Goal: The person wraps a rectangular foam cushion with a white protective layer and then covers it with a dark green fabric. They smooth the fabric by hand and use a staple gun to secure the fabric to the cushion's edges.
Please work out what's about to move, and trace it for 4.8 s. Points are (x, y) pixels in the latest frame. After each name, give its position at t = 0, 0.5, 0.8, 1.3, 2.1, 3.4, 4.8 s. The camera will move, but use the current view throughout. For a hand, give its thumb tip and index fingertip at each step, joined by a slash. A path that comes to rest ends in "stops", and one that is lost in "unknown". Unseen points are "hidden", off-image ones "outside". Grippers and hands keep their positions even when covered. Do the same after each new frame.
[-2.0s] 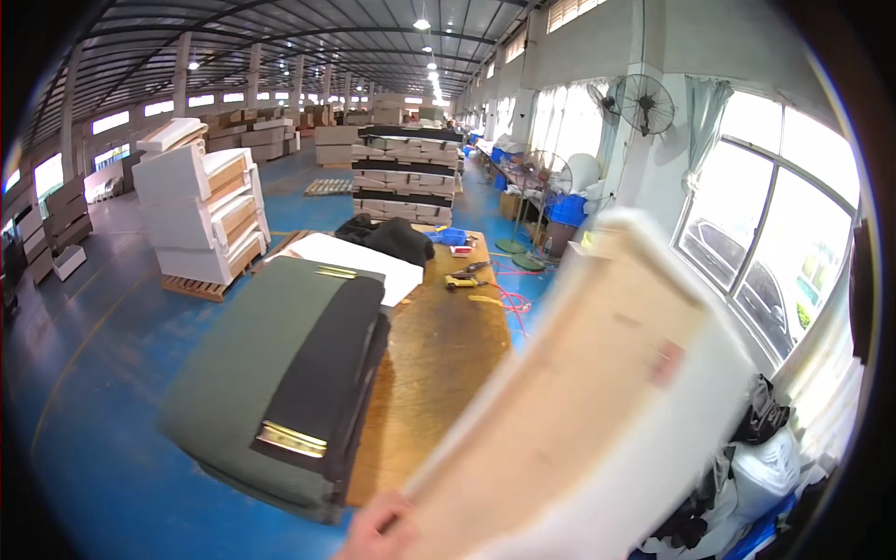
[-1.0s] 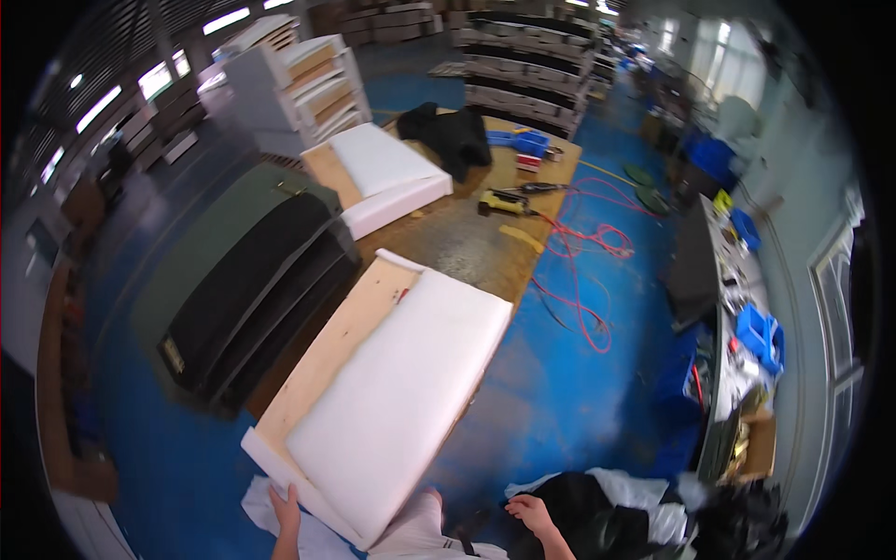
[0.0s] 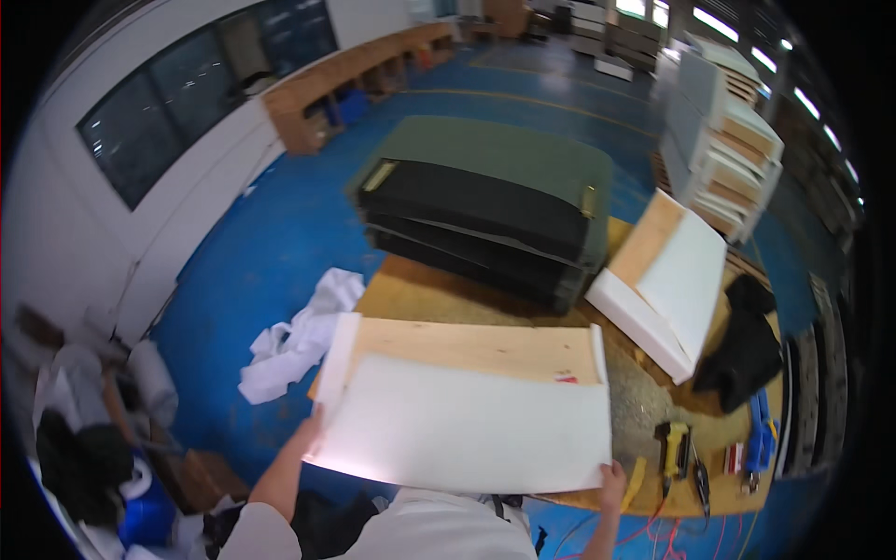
wooden panel padded with white foam: (465, 406) (498, 416) (481, 418) (463, 414) (490, 416) (484, 415) (477, 416)
small white foam scrap: hidden hidden hidden hidden hidden (409, 382) (458, 370)
left hand: (323, 402)/(324, 428) (385, 445)/(370, 447) (390, 430)/(382, 422) (403, 403)/(387, 411) (398, 406)/(384, 410) (398, 362)/(383, 350) (401, 361)/(387, 353)
right hand: (603, 467)/(604, 460) (562, 464)/(565, 452) (403, 440)/(402, 425) (404, 425)/(415, 415) (391, 442)/(397, 440) (403, 380)/(412, 378) (445, 374)/(451, 373)

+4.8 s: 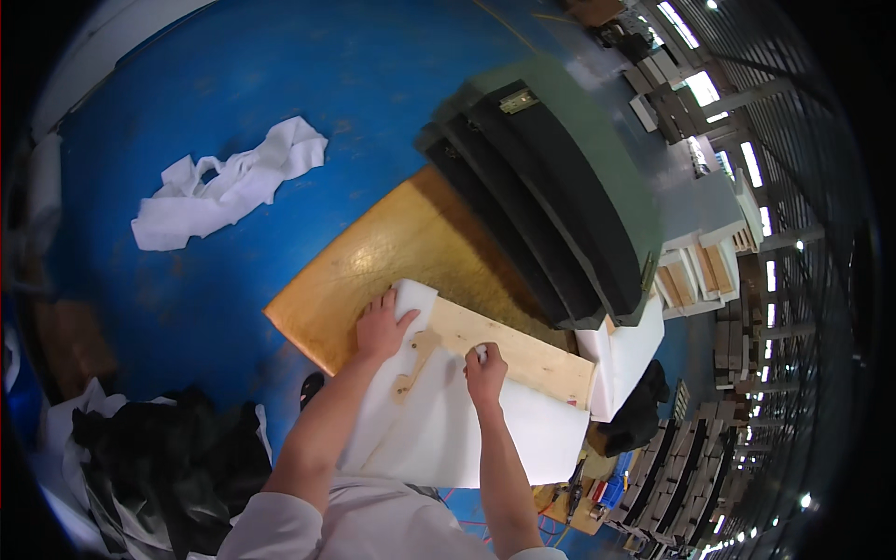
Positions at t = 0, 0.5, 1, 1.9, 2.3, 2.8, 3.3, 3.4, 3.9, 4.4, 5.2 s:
wooden panel padded with white foam: (469, 399) (473, 399) (503, 396) (423, 371) (423, 371) (484, 385) (480, 429) (494, 401) (505, 414) (533, 462) (549, 488)
small white foam scrap: (480, 353) (447, 455) (457, 463) outside hidden hidden hidden hidden hidden hidden hidden
left hand: (416, 312)/(393, 288) (403, 336)/(414, 307) (449, 456)/(455, 434) outside outside (321, 440)/(301, 425) (250, 341)/(244, 327) (376, 261)/(357, 237) (325, 270)/(329, 229) (336, 362)/(329, 331) (373, 426)/(380, 385)
right hand: (464, 351)/(468, 351) (444, 451)/(439, 449) (458, 458)/(445, 453) (427, 486)/(427, 485) (431, 522)/(427, 518) (553, 463)/(552, 455) (611, 498)/(610, 489) (634, 483)/(635, 473) (630, 494)/(635, 480) (585, 520)/(590, 510) (584, 537)/(591, 525)

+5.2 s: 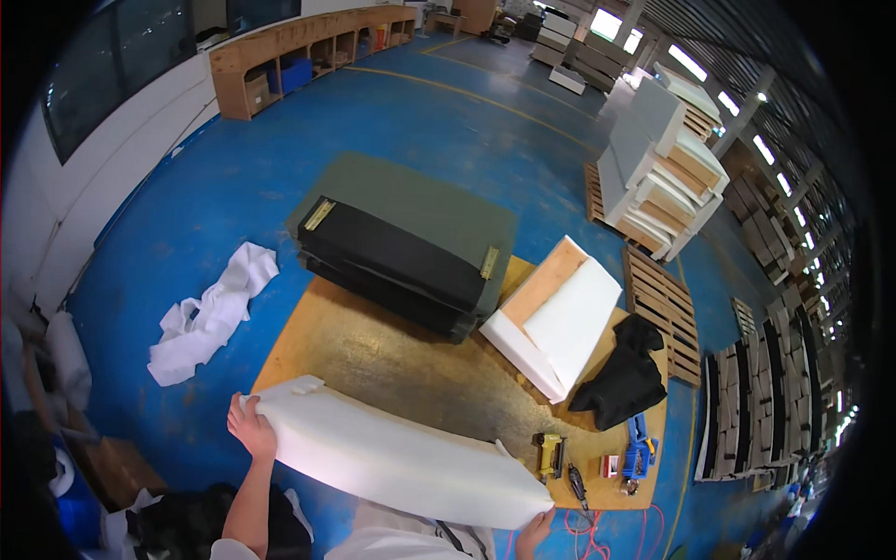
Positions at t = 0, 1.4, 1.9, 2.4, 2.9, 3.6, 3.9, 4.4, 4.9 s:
wooden panel padded with white foam: (399, 459) (303, 374) (307, 356) (313, 369) (377, 432) (463, 468) (466, 491) (394, 452) (394, 452)
long white batting strip: (213, 315) (213, 315) (213, 315) (220, 327) (189, 258) (381, 364) (421, 389) (388, 454) (402, 452)
left hand: (257, 418)/(254, 399) (204, 409)/(207, 411) (204, 347)/(202, 348) (186, 387)/(185, 390) (138, 205)/(148, 198) (350, 483)/(376, 477) (401, 486)/(428, 473) (350, 506)/(341, 498) (432, 479)/(426, 467)
right hand: (541, 514)/(552, 502) (310, 358)/(322, 354) (320, 409)/(343, 401) (313, 415)/(325, 427) (273, 383)/(285, 370) (311, 402)/(322, 388) (396, 452)/(394, 445) (531, 553)/(539, 543) (517, 517)/(531, 504)

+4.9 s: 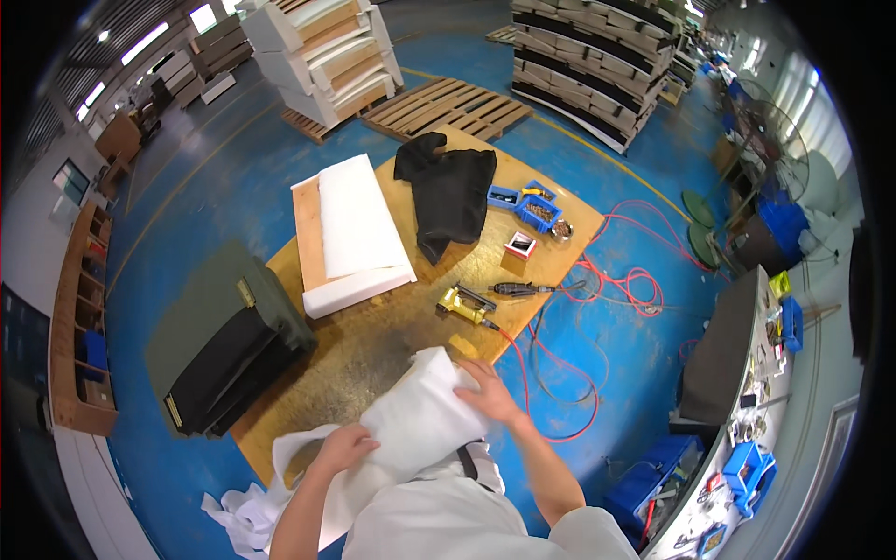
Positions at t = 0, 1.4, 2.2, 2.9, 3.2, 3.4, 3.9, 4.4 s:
wooden panel padded with white foam: (385, 448) (385, 448) (385, 448) (385, 448) (385, 448) (385, 448) (385, 448) (372, 431)
long white batting strip: (385, 441) (387, 428) (400, 428) (377, 435) (347, 428) (353, 429) (307, 479) (294, 480)
left hand: (375, 446)/(367, 443) (300, 509)/(281, 499) (338, 501)/(322, 502) (388, 391)/(377, 366) (436, 373)/(431, 358) (439, 370)/(432, 359) (416, 395)/(406, 371) (233, 508)/(232, 502)
right hand: (459, 391)/(459, 369) (473, 334)/(483, 323) (478, 317)/(481, 303) (428, 362)/(429, 356) (429, 360)/(429, 354) (433, 341)/(430, 331) (427, 329)/(416, 319) (447, 313)/(441, 299)

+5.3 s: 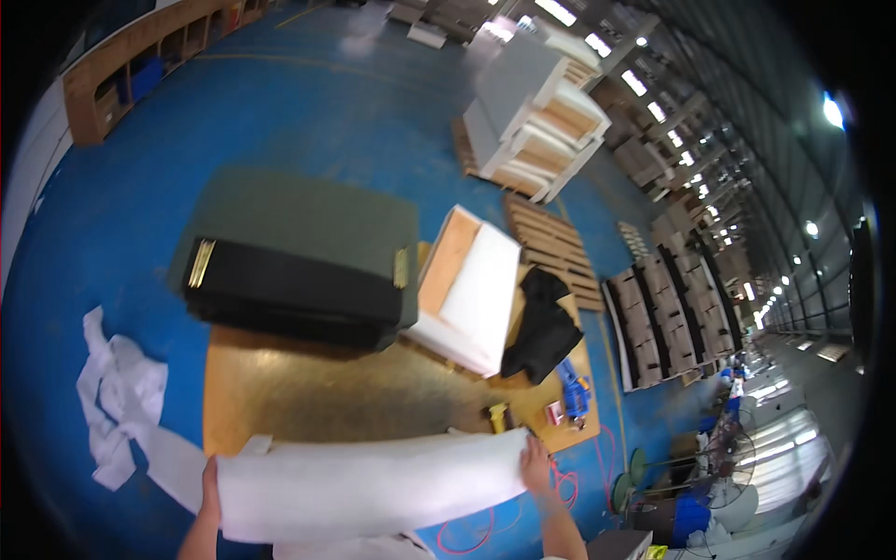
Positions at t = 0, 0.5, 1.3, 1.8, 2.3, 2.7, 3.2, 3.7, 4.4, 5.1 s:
wooden panel padded with white foam: (378, 487) (347, 474) (347, 474) (347, 474) (347, 474) (347, 474) (347, 474) (347, 474) hidden hidden
long white batting strip: (280, 490) (207, 466) (201, 486) (187, 500) (181, 477) (133, 412) (126, 394) (102, 405) (120, 390) (120, 390)
left hand: (216, 457)/(233, 456) (240, 468)/(239, 454) (251, 501)/(243, 494) (242, 509)/(238, 505) (245, 507)/(245, 505) (262, 469)/(257, 463) (249, 495)/(245, 494) (252, 490)/(259, 483) (267, 476)/(247, 461) (280, 465)/(249, 449)
right hand: (527, 455)/(533, 437) (349, 532)/(331, 524) outside/(327, 553) (229, 515)/(219, 515) (254, 529)/(261, 523) (251, 503)/(253, 499) (288, 489)/(289, 488) (278, 475)/(285, 469) (197, 467)/(202, 464) (225, 470)/(226, 467)

